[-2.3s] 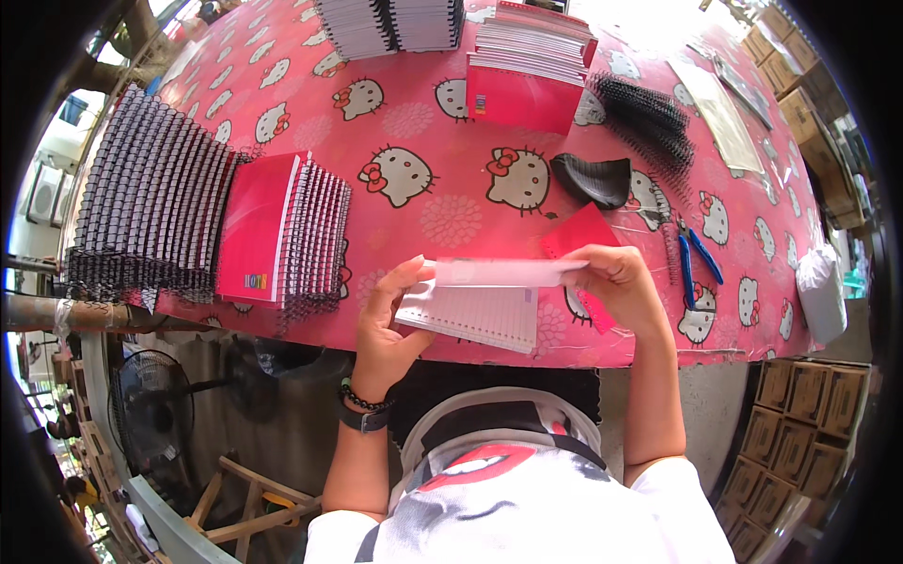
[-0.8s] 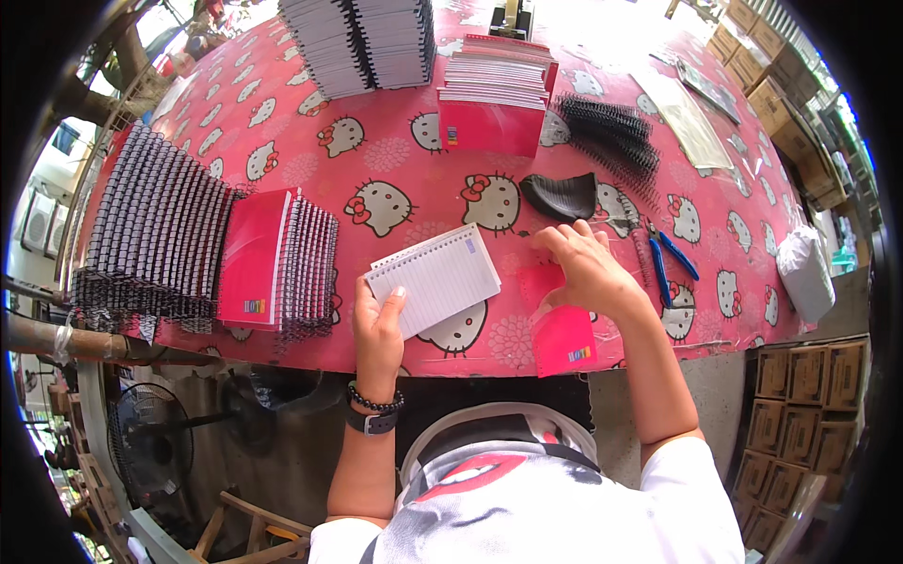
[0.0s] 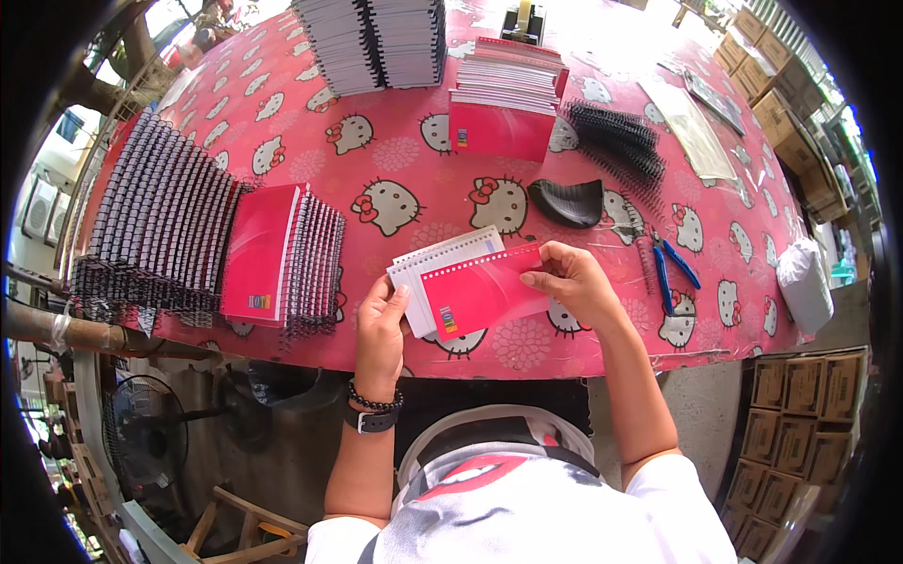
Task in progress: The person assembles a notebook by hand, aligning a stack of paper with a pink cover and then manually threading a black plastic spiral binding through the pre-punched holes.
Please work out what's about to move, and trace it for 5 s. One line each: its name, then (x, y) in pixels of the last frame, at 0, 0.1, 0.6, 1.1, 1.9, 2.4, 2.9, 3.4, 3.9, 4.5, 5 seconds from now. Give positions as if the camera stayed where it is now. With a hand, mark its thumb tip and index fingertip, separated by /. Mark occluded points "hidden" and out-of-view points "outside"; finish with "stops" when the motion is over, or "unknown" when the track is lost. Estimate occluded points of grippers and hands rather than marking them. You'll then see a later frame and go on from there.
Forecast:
stack of punched lined paper: (440, 274) (441, 273) (441, 273) (446, 271) (465, 274) (465, 275) (463, 275) (462, 274) (460, 275) (456, 272) (465, 280)
pink front cover with logo: (485, 292) (486, 292) (484, 292) (486, 301) (574, 285) stops
pink back cover with white inside: (444, 245) (445, 245) (447, 245) (449, 245) (461, 243) (458, 240) (455, 239) (452, 239) (451, 238) (458, 241) (464, 244)
left hand: (401, 283)/(413, 268) (404, 283)/(416, 268) (411, 286)/(415, 267) (416, 287)/(410, 264) (424, 298)/(405, 286) (425, 294)/(404, 285) stops
right hand: (521, 278)/(537, 274) (522, 277)/(533, 270) (519, 278)/(528, 268) (520, 285)/(527, 273) (507, 261)/(516, 232) (508, 260)/(517, 227) (509, 260)/(515, 233) (501, 271)/(511, 224) (505, 270)/(509, 255) (494, 284)/(497, 259) (501, 276)/(512, 246)

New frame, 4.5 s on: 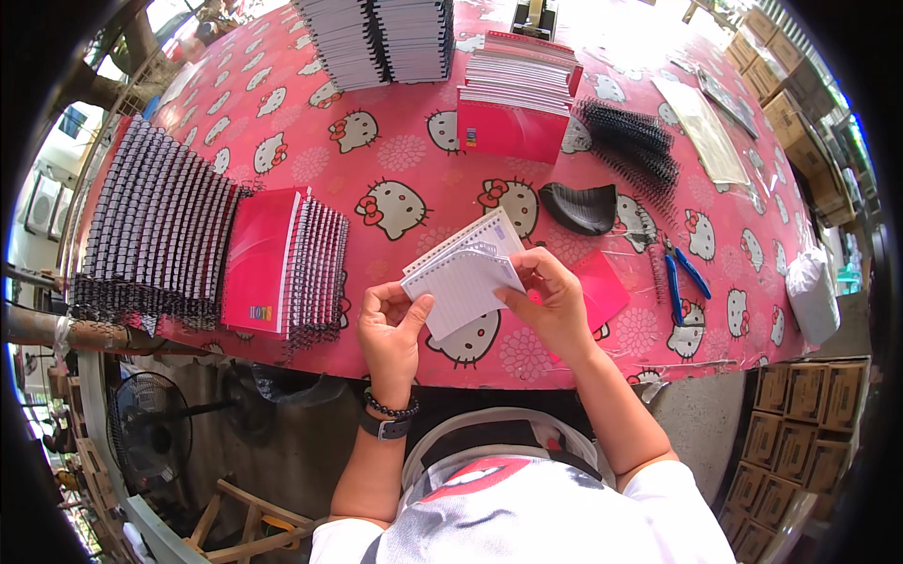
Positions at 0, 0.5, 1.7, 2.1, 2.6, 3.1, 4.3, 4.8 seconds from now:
stack of punched lined paper: (463, 279) (472, 288) (471, 334) (480, 330) (467, 341) (452, 322) (448, 277) (497, 295)
pink front cover with logo: (588, 296) (588, 296) (588, 296) (588, 296) (588, 296) (588, 296) (488, 301) (502, 306)
pink back cover with white inside: (465, 247) (471, 250) (498, 221) (498, 242) (474, 250) (471, 338) (454, 250) (498, 289)
right hand: (502, 291)/(505, 267) (509, 283)/(521, 254) (512, 281)/(539, 215) (525, 292)/(530, 235) (522, 280)/(513, 250) (526, 358)/(504, 337) (508, 346)/(485, 322) (523, 311)/(528, 275)

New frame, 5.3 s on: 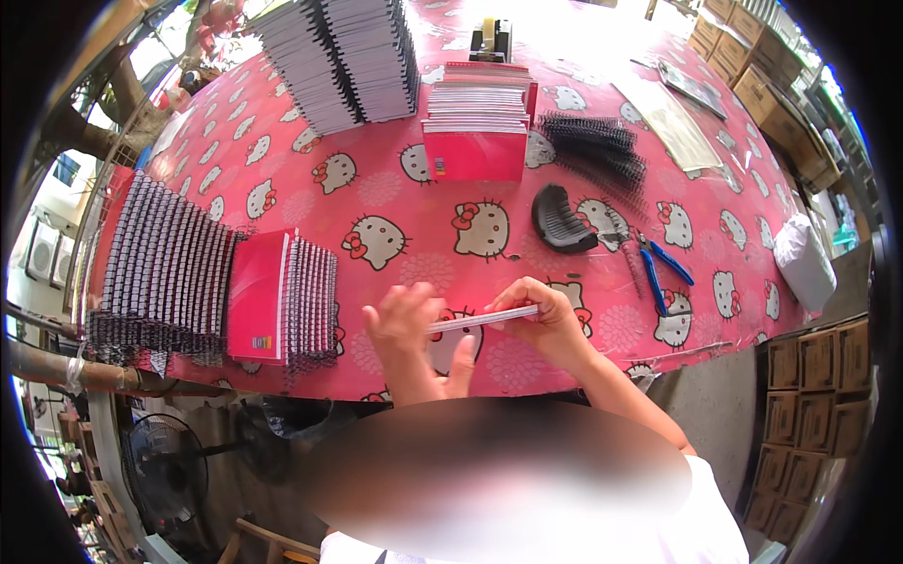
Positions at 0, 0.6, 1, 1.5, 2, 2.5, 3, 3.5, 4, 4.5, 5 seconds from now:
stack of punched lined paper: (483, 319) (464, 305) (457, 307) (463, 331) (463, 332) (465, 334) (463, 338) (471, 341) (471, 345) (462, 337) (442, 341)
pink front cover with logo: (483, 323) (464, 308) (457, 309) hidden hidden hidden hidden hidden hidden hidden hidden
pink back cover with white inside: (483, 314) (464, 302) (457, 304) hidden hidden hidden hidden hidden hidden hidden hidden
black spiral coil: hidden hidden (632, 153) (568, 329) (567, 327) (572, 344) (571, 353) (542, 367) (547, 365) (531, 355) (521, 366)
curved black rubber pad: (560, 221) (560, 221) (560, 221) (560, 221) (560, 221) (560, 221) (532, 216) (530, 253) (533, 316) (524, 309) (502, 313)
left hand: (446, 327)/(445, 301) (472, 316)/(481, 296) (491, 309)/(490, 290) (500, 341)/(501, 322) (499, 341)/(500, 322) (522, 355)/(527, 326) (525, 363)/(520, 344) (507, 364)/(497, 342) (488, 358)/(483, 339) (482, 337)/(444, 278) (467, 357)/(431, 334)
right hand: (495, 324)/(502, 311) (582, 175)/(585, 169) (628, 146)/(625, 113) (547, 342)/(536, 318) (545, 337)/(530, 289) (554, 302)/(545, 260) (529, 246)/(563, 219) (534, 286)/(539, 242) (551, 353)/(536, 312) (539, 330)/(527, 302) (518, 335)/(508, 301)

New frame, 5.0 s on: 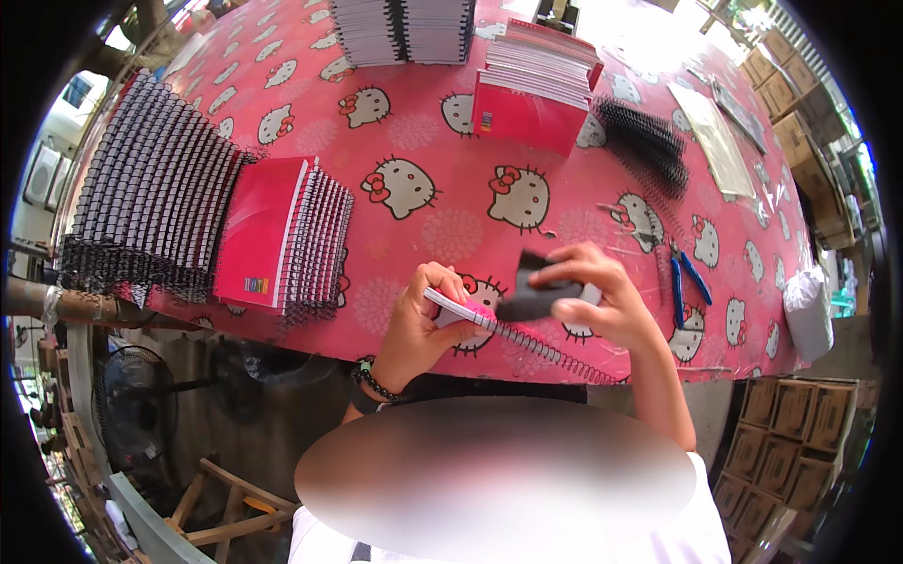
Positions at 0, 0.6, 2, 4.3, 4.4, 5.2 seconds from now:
stack of punched lined paper: (463, 307) (474, 304) (538, 319) (258, 218) stops
black spiral coil: (545, 351) (526, 328) (549, 323) (288, 225) stops
curved black rubber pad: (538, 290) (497, 272) (570, 240) (676, 233) (679, 233) (713, 283)
pink-covered notebook: hidden (521, 115) (521, 115) (574, 117) (574, 116) (552, 125)
left hand: (486, 330)/(453, 298) (486, 317)/(456, 288) (527, 328)/(529, 318) (536, 103)/(551, 86) (534, 102)/(549, 86) (530, 141)/(544, 126)
right hand: (552, 318)/(542, 278) (521, 312)/(507, 276) (541, 335)/(559, 301) (657, 236)/(667, 217) (660, 236)/(669, 217) (702, 284)/(724, 263)

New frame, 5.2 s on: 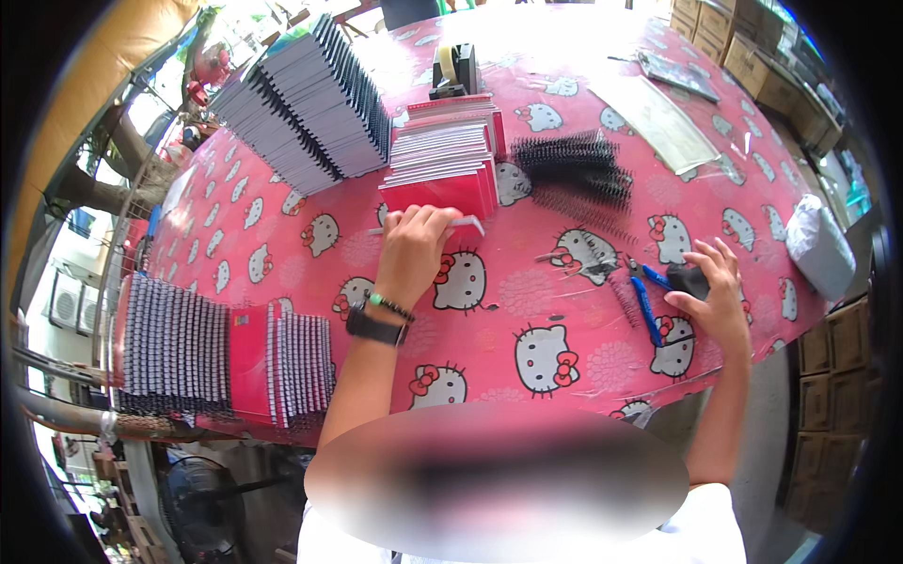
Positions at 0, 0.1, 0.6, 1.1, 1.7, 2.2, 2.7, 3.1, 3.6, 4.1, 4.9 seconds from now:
curved black rubber pad: (687, 282) (683, 274) (667, 299) (667, 299) (667, 299) (667, 299) (690, 286) (675, 296) (522, 408) (497, 368) (475, 408)
pink-covered notebook: (437, 224) (432, 257) (449, 367) (456, 373) (454, 379) (455, 371) (457, 373) (460, 380) (466, 382) (459, 381) (458, 392)
black spiral coil: (624, 303) (624, 303) (524, 298) (550, 372) (548, 377) (547, 373) (558, 398) (556, 381) (522, 398) (544, 404) (545, 437)
left hand: (451, 229)/(456, 211) (449, 263)/(455, 249) (483, 373)/(483, 364) (485, 381)/(490, 369) (483, 386)/(488, 372) (497, 380)/(487, 370) (522, 392)/(513, 375) (493, 390)/(471, 375) (496, 397)/(474, 383) (492, 396)/(470, 384) (470, 408)/(444, 362)
right hand: (675, 289)/(693, 256) (650, 278)/(664, 254) (543, 315)/(535, 295) (555, 383)/(535, 368) (546, 391)/(529, 370) (546, 382)/(524, 360) (664, 280)/(695, 245) (684, 311)/(669, 276) (613, 420)/(540, 399) (543, 402)/(534, 353) (538, 427)/(501, 382)

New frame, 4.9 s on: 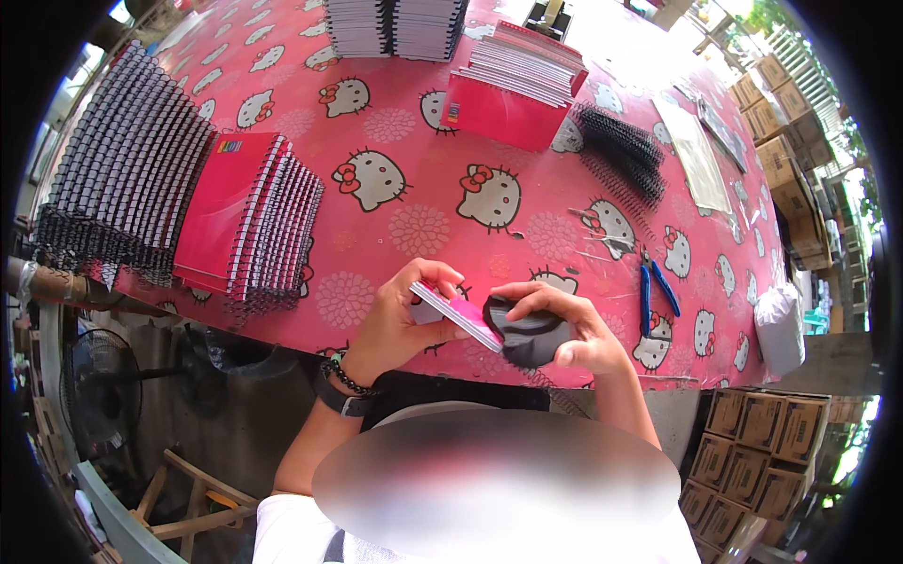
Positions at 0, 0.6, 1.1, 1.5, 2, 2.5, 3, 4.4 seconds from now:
curved black rubber pad: (529, 333) (548, 317) (565, 333) (576, 313) (542, 330) (525, 317) (514, 299) (539, 251)
pink-covered notebook: (457, 314) (476, 309) (474, 307) (460, 320) (467, 315) (460, 310) (464, 318) (474, 307)
black spiral coil: (550, 388) (581, 366) (564, 374) (551, 380) (564, 378) (535, 359) (517, 354) (490, 308)
left hand: (462, 336)/(450, 276) (488, 327)/(463, 271) (489, 323)/(455, 299) (481, 329)/(439, 278) (488, 336)/(443, 295) (482, 330)/(449, 292) (475, 331)/(446, 298) (482, 319)/(472, 294)
right hand: (562, 374)/(512, 316) (591, 349)/(529, 292) (545, 371)/(541, 337) (590, 370)/(565, 308) (571, 350)/(538, 315) (559, 351)/(522, 314) (533, 344)/(515, 303) (495, 328)/(497, 291)

